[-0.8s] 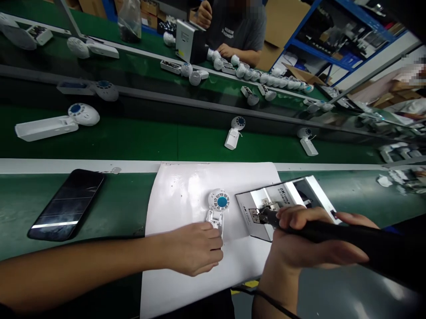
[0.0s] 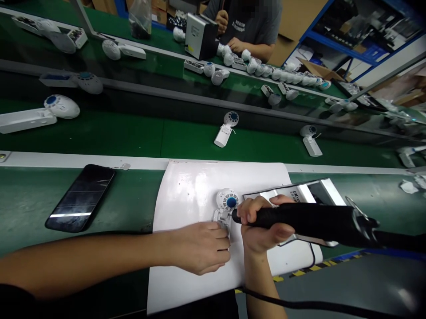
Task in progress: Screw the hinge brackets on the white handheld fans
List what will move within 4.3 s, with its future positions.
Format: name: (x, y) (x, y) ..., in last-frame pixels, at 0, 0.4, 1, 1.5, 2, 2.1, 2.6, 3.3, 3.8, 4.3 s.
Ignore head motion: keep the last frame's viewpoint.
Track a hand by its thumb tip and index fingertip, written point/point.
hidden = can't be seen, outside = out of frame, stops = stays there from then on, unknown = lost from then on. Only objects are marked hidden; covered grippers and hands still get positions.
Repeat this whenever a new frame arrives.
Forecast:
black electric screwdriver: (306, 222) (354, 258) (390, 259) (375, 282) (307, 234) (299, 229) (283, 223) (344, 261) (308, 233) (421, 294)
white handheld fan with blue center: (225, 211) (217, 203) (168, 173) (100, 132) stops
white handheld fan with blue center: (226, 129) (226, 129) (226, 129) (225, 197) (225, 217) (223, 217) (224, 217) (225, 219) (227, 217) (204, 155)
left hand: (225, 263)/(218, 257) (218, 244)/(211, 231) (174, 145)/(183, 136) (221, 234)/(215, 232) (222, 271)/(219, 264) (222, 271)/(218, 264) (220, 272)/(218, 264) (221, 271)/(217, 265) (221, 273)/(216, 263) (193, 188)/(192, 184)
right hand: (294, 232)/(272, 203) (335, 279)/(312, 211) (417, 297)/(349, 221) outside/(375, 252) (295, 252)/(269, 207) (278, 241)/(260, 206) (272, 245)/(258, 204) (388, 303)/(327, 225) (288, 241)/(270, 213) outside/(401, 246)

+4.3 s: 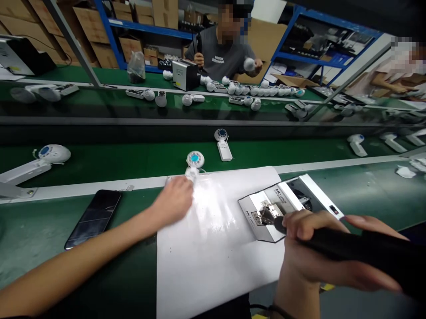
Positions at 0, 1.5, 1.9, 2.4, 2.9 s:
black electric screwdriver: (353, 250) (279, 220) (252, 211) (324, 230) (301, 231)
white handheld fan with blue center: (192, 169) (131, 157) stops
white handheld fan with blue center: (223, 144) (217, 221) stops
left hand: (191, 200)/(190, 197) (224, 277)/(221, 274) stops
right hand: (385, 287)/(342, 218) (276, 240)/(251, 205) (233, 224)/(228, 206) (353, 248)/(325, 205) (318, 251)/(286, 209)

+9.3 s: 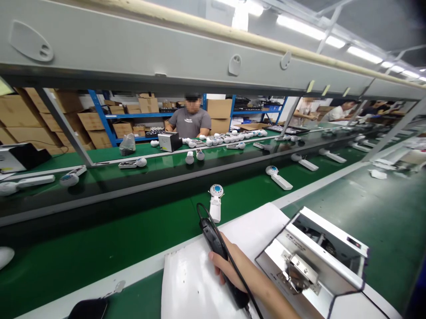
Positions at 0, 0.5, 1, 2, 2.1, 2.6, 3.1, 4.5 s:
black electric screwdriver: (223, 261) (234, 251) (391, 286) (274, 286) (268, 282) (315, 307) hidden (379, 305)
white handheld fan with blue center: (216, 202) (216, 202) (217, 263) (219, 312) (220, 309) (230, 308) (231, 310) (189, 236)
right hand: (213, 252)/(210, 245) (222, 232)/(220, 230) outside/(372, 254) outside/(248, 269) outside/(242, 270) outside/(279, 263) unknown

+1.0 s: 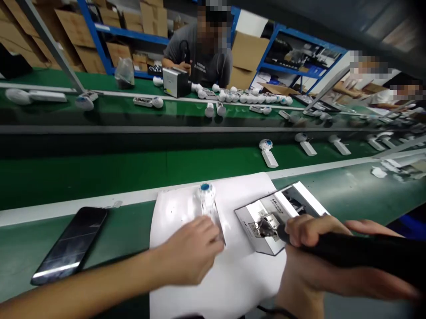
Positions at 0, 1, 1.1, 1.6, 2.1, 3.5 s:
black electric screwdriver: (356, 253) (251, 231) (248, 228) (282, 251) hidden (332, 259)
white handheld fan with blue center: (209, 206) (197, 236) (198, 234) (207, 235) (207, 237) (183, 180)
left hand: (213, 249)/(213, 249) (223, 298)/(218, 292) (223, 298)/(217, 294) (221, 300)/(216, 294) (220, 300)/(214, 297) (174, 207)/(173, 210)
right hand: outside/(353, 229) (260, 257)/(232, 215) (243, 252)/(225, 215) (289, 292)/(262, 217) unknown

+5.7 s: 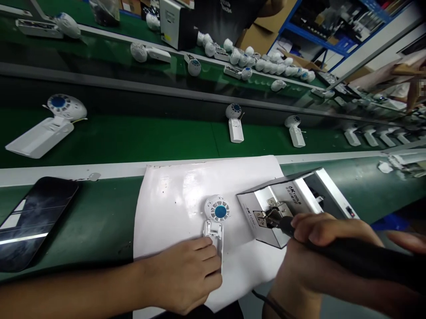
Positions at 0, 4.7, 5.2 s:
black electric screwdriver: (353, 257) (324, 264) (300, 239)
white handheld fan with blue center: (215, 225) outside outside
white handheld fan with blue center: (234, 122) (217, 222) (217, 222)
left hand: (215, 287)/(209, 282) (216, 281)/(212, 273) (215, 283)/(212, 274)
right hand: outside/(340, 221) (373, 298)/(339, 232) (333, 275)/(277, 213)

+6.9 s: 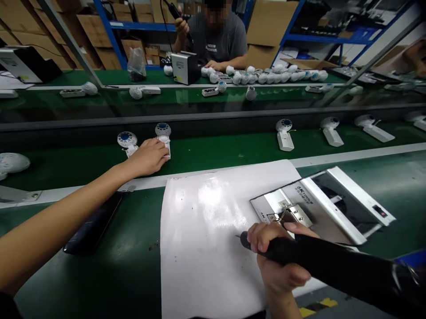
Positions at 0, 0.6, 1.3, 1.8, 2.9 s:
black electric screwdriver: (329, 264) (312, 238) (294, 225) (295, 223) hidden
white handheld fan with blue center: (163, 140) (211, 192) (211, 191) (211, 191) (214, 223)
left hand: (168, 157)/(166, 158) (204, 229)/(208, 232) (205, 230)/(208, 232) (205, 231)/(208, 232) (213, 278)/(209, 283)
right hand: (307, 279)/(289, 226) (319, 259)/(293, 213) (305, 239)/(282, 204) (305, 234)/(283, 202) unknown

